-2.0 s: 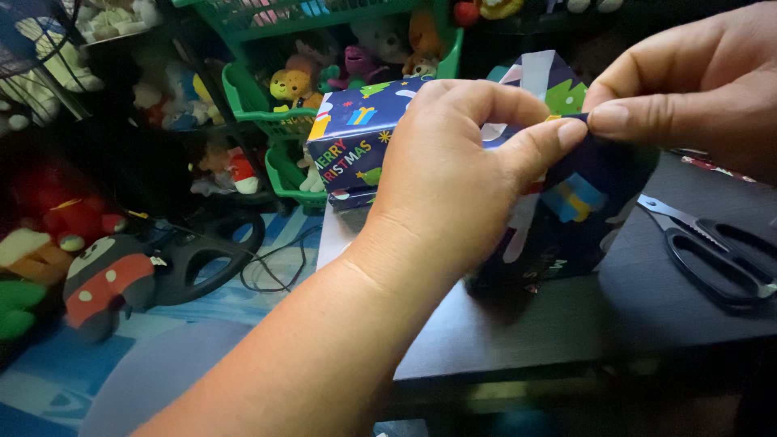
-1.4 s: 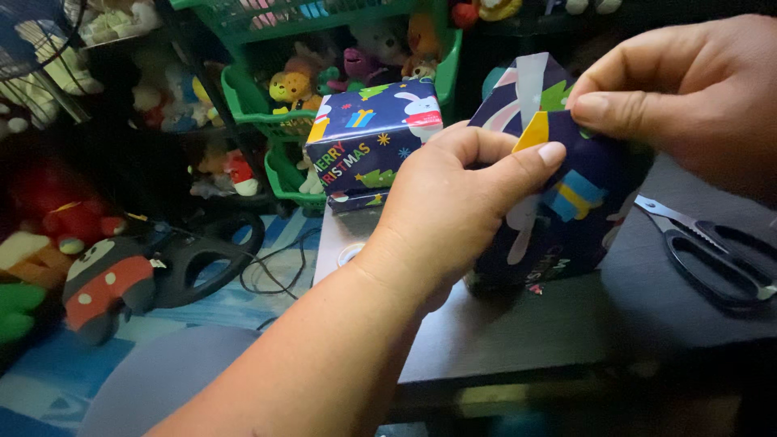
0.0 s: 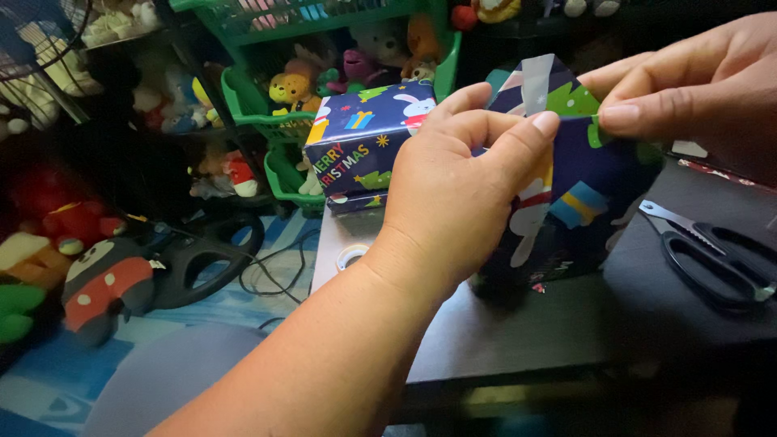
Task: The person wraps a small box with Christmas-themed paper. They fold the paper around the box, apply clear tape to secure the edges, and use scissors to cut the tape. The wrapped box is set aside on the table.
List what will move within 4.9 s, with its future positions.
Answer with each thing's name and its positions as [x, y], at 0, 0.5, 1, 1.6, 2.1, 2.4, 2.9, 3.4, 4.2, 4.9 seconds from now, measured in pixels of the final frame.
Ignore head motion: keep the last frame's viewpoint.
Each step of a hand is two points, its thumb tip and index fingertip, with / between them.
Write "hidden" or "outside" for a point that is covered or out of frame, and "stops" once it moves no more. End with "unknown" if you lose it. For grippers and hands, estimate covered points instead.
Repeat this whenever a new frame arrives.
left hand: [545, 128]/[538, 158] [535, 116]/[550, 149] [534, 131]/[537, 141] [537, 130]/[552, 142] [551, 125]/[561, 151] [546, 128]/[559, 146] [550, 128]/[562, 135] [552, 130]/[557, 137] [555, 137]/[549, 133] [544, 161]/[494, 116]
right hand: [606, 118]/[603, 128] [602, 103]/[586, 115] [592, 112]/[596, 128] [600, 139]/[598, 115] [595, 128]/[593, 119] [597, 113]/[589, 107] [586, 139]/[581, 115] [587, 126]/[583, 122] [594, 140]/[590, 128] [573, 135]/[579, 126]

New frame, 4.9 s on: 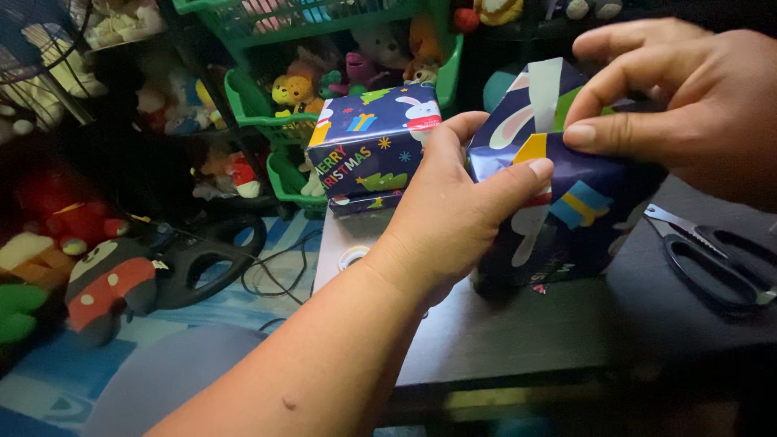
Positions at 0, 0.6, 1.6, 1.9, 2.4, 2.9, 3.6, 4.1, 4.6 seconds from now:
left hand: [544, 164]/[494, 119] [526, 156]/[481, 120] [529, 160]/[485, 119] [533, 155]/[489, 112] [490, 116]/[486, 131] [496, 154]/[494, 150] [543, 151]/[542, 158] [545, 149]/[544, 148] [540, 152]/[537, 151]
right hand: [572, 137]/[578, 128] [579, 137]/[575, 143] [566, 148]/[562, 142] [569, 146]/[563, 141] [567, 134]/[556, 137] [570, 136]/[565, 140] [567, 142]/[562, 145] [588, 164]/[586, 125] [584, 139]/[571, 138]

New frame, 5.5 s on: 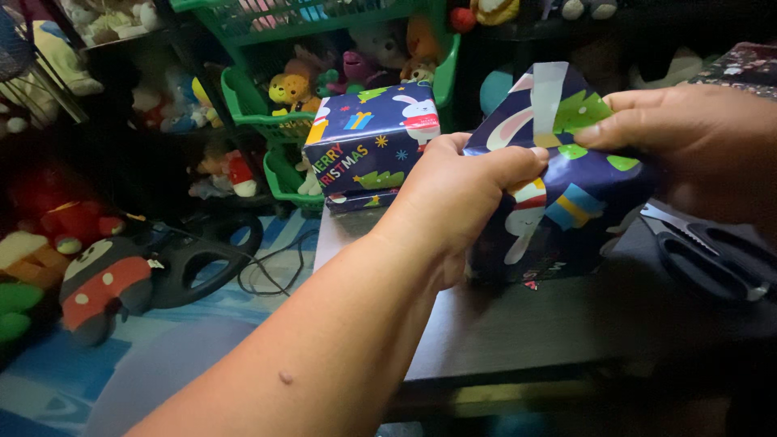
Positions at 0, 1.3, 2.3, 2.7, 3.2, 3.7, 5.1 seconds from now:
left hand: [542, 155]/[536, 150] [536, 160]/[492, 143] [536, 153]/[517, 124] [534, 156]/[520, 142] [534, 158]/[522, 147] [535, 201]/[526, 149] [531, 195]/[520, 163]
right hand: [572, 133]/[560, 138] [565, 151]/[554, 141] [572, 146]/[547, 135] [583, 146]/[551, 142] [579, 147]/[550, 147] [582, 152]/[563, 147] [599, 146]/[562, 100]

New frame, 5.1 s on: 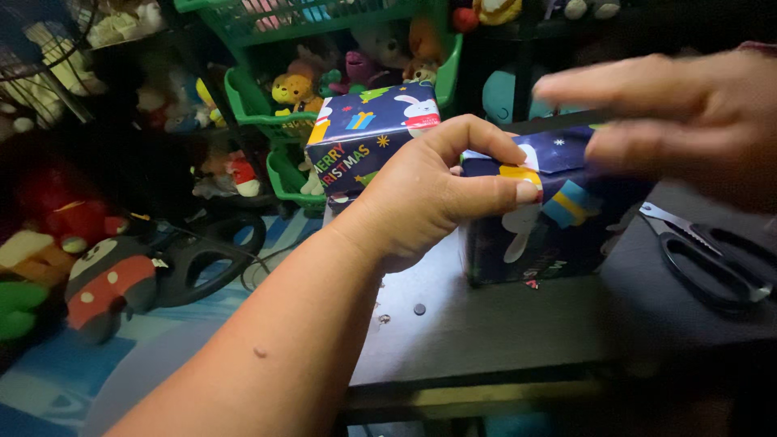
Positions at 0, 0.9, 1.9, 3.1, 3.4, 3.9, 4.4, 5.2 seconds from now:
box wrapped in navy Christmas paper: [555, 204] [548, 210] [539, 198] [548, 186] [539, 191] [523, 192] [544, 177] [587, 165]
left hand: [532, 196]/[521, 164] [467, 142]/[494, 141] [559, 217]/[533, 150] [569, 212]/[537, 166] [573, 216]/[539, 171] [533, 227]/[529, 157] [544, 215]/[543, 158] [511, 173]/[487, 184]
right hand: [601, 146]/[565, 101] [594, 218]/[543, 169] [624, 122]/[584, 102] [611, 99]/[595, 75] [574, 151]/[561, 132] [490, 357]/[472, 345] [411, 301]/[409, 271] [418, 280]/[413, 261]

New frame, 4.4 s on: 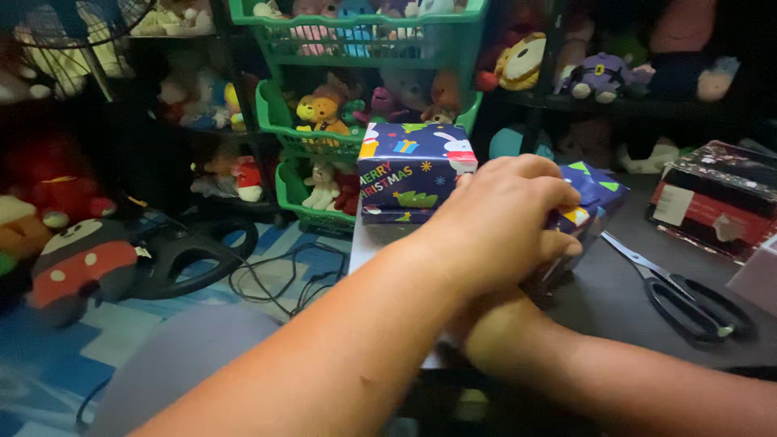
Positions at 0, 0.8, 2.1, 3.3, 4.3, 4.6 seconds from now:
box wrapped in navy Christmas paper: [571, 221] [604, 217] [581, 245] [572, 233] [592, 242] [592, 248]
roll of clear tape with yellow core: [394, 268] [394, 268] [619, 214] [623, 241] [602, 209] [599, 214]
left hand: [566, 254]/[571, 205] [537, 214]/[512, 220] [583, 250]/[588, 206] [591, 260]/[567, 161] [649, 224]/[567, 234] [643, 237]/[581, 230]
right hand: [430, 316]/[428, 288] [437, 298]/[431, 280] [660, 190]/[640, 188] [665, 221]/[642, 215] [653, 199]/[631, 205] [650, 189]/[634, 197]

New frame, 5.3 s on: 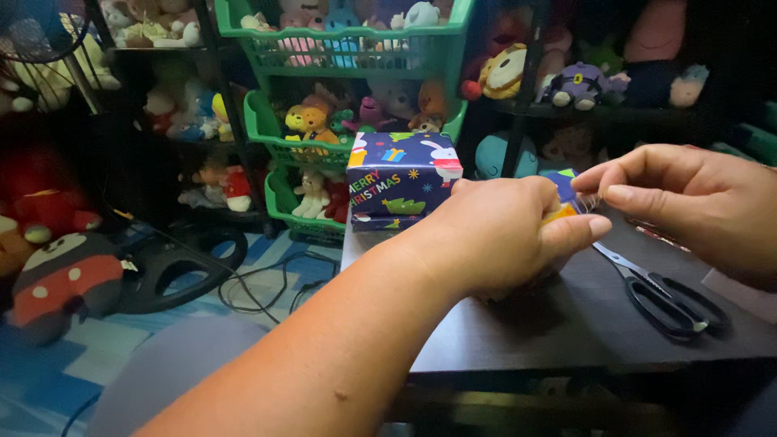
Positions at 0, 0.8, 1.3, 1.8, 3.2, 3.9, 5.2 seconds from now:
left hand: [601, 235]/[544, 245] [613, 198]/[555, 237] [599, 194]/[561, 213] [599, 194]/[563, 208] [589, 203]/[558, 223] [598, 205]/[565, 215] [596, 196]/[561, 211]
right hand: [614, 190]/[601, 198] [611, 179]/[608, 185] [609, 177]/[608, 181] [607, 190]/[607, 190] [597, 199]/[605, 193] [597, 204]/[609, 193] [615, 213]/[600, 201]

